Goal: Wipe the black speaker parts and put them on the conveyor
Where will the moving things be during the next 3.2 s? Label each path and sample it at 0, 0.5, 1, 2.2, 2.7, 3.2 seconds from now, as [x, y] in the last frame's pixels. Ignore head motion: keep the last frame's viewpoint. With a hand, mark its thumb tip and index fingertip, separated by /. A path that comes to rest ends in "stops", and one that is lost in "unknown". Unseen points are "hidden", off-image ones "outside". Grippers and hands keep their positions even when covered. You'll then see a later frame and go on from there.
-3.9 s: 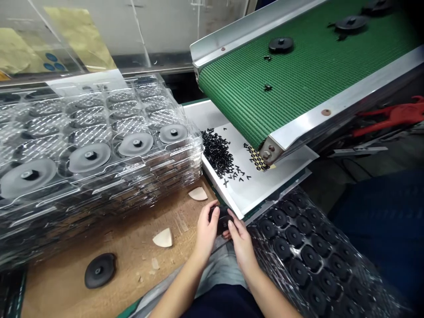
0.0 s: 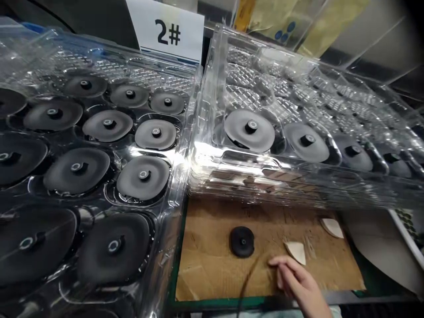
black speaker part: [242, 241] [258, 269] outside outside outside outside
white wedge sponge: [296, 252] [296, 252] [296, 252] outside outside hidden
right hand: [274, 262]/[268, 261] [263, 288]/[270, 242] outside outside outside unknown

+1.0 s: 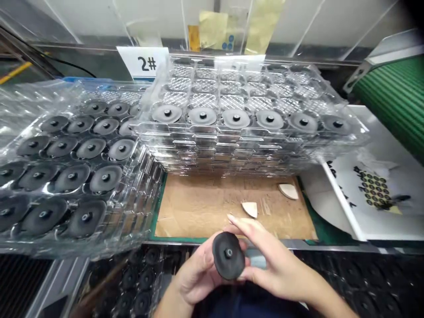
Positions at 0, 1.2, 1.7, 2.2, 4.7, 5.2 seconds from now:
black speaker part: [229, 255] [238, 222] [244, 240] [254, 273] [235, 238] [241, 250]
white wedge sponge: [250, 209] [254, 243] [269, 239] hidden hidden [247, 222]
left hand: [216, 255]/[232, 234] [256, 239]/[243, 209] [252, 253]/[243, 215] [267, 263]/[271, 253] [229, 244]/[234, 215] [248, 263]/[246, 223]
right hand: [240, 273]/[231, 219] [268, 240]/[252, 236] [273, 240]/[259, 236] [265, 238]/[247, 239] [250, 229]/[241, 224] [259, 227]/[238, 228]

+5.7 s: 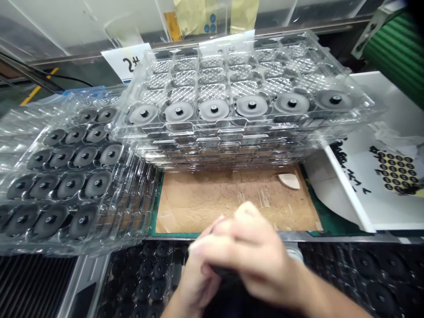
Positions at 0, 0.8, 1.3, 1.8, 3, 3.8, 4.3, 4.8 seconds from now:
black speaker part: [225, 247] [221, 249] [216, 248] [217, 238] [235, 254] [219, 220] [229, 227] [226, 238]
white wedge sponge: hidden hidden hidden [232, 203] [204, 235] [215, 234] [239, 215] [211, 218]
left hand: [212, 263]/[223, 218] [209, 253]/[225, 217] [209, 248]/[221, 216] [201, 251]/[219, 214] [232, 243]/[239, 225] [217, 231]/[218, 204] [221, 241]/[224, 204] [214, 249]/[233, 215]
right hand: [223, 250]/[200, 255] [231, 234]/[213, 234] [227, 233]/[211, 235] [246, 206]/[227, 201] [238, 225]/[214, 228] [227, 235]/[210, 230] [251, 222]/[235, 219] [234, 219]/[214, 220]

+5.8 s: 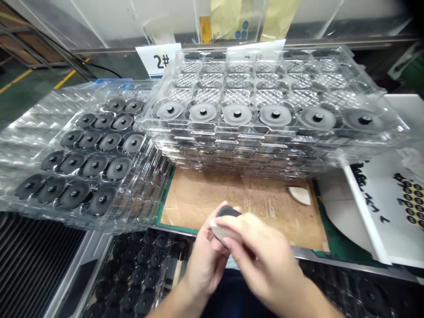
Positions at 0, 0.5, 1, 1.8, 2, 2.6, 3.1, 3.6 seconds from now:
black speaker part: [227, 216] [228, 235] [240, 265] [227, 257] [217, 266] [207, 229] [213, 231] [225, 248]
white wedge sponge: [223, 234] [248, 243] [213, 261] [205, 244] [191, 254] [226, 204] [210, 208] [210, 208]
left hand: [221, 239]/[222, 206] [215, 253]/[221, 210] [240, 260]/[249, 227] [214, 262]/[234, 232] [213, 255]/[228, 232] [187, 240]/[207, 209] [199, 249]/[192, 203] [239, 285]/[202, 208]
right hand: [243, 235]/[229, 223] [247, 241]/[233, 238] [249, 247]/[225, 245] [231, 246]/[211, 242] [224, 242]/[204, 242] [230, 201]/[223, 198] [231, 211]/[224, 207] [239, 252]/[235, 240]

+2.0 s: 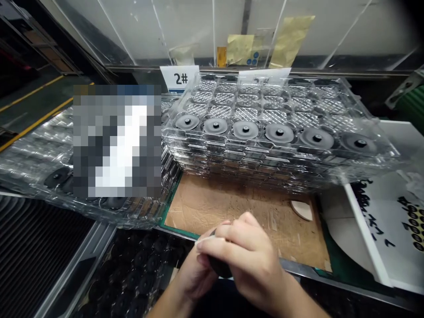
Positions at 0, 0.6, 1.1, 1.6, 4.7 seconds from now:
black speaker part: [221, 262] [213, 229] [216, 234] [228, 248] hidden
white wedge sponge: [203, 242] [230, 210] [214, 213] [214, 213] [185, 202]
left hand: [218, 250]/[232, 234] [196, 236]/[213, 212] [205, 245]/[201, 204] [239, 284]/[210, 209] unknown
right hand: [229, 237]/[211, 238] [233, 208]/[227, 205] [234, 218]/[227, 214] [240, 253]/[237, 243] [182, 212]/[180, 194]

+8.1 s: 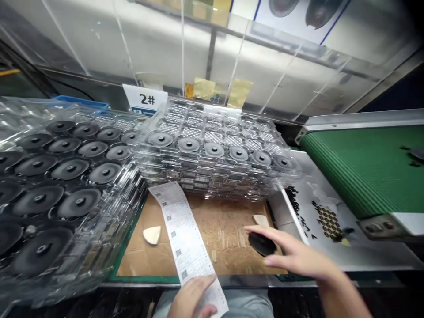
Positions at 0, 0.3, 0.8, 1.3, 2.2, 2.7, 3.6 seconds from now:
black speaker part: [262, 244] [240, 209] [241, 214] stops
white printed label strip: [187, 245] [180, 254] [181, 256] [192, 255] [219, 265] [216, 261] [184, 246]
left hand: [213, 309]/[215, 279] [178, 278]/[185, 262] [182, 287]/[185, 269] [179, 275]/[173, 256] [210, 296]/[207, 276] [199, 298]/[202, 294] [179, 282]/[181, 291]
right hand: [260, 256]/[248, 228] [232, 220]/[228, 208] [189, 238]/[190, 221] [191, 239]/[190, 237] [235, 256]/[224, 241] [231, 232]/[223, 228] [172, 230]/[172, 213]

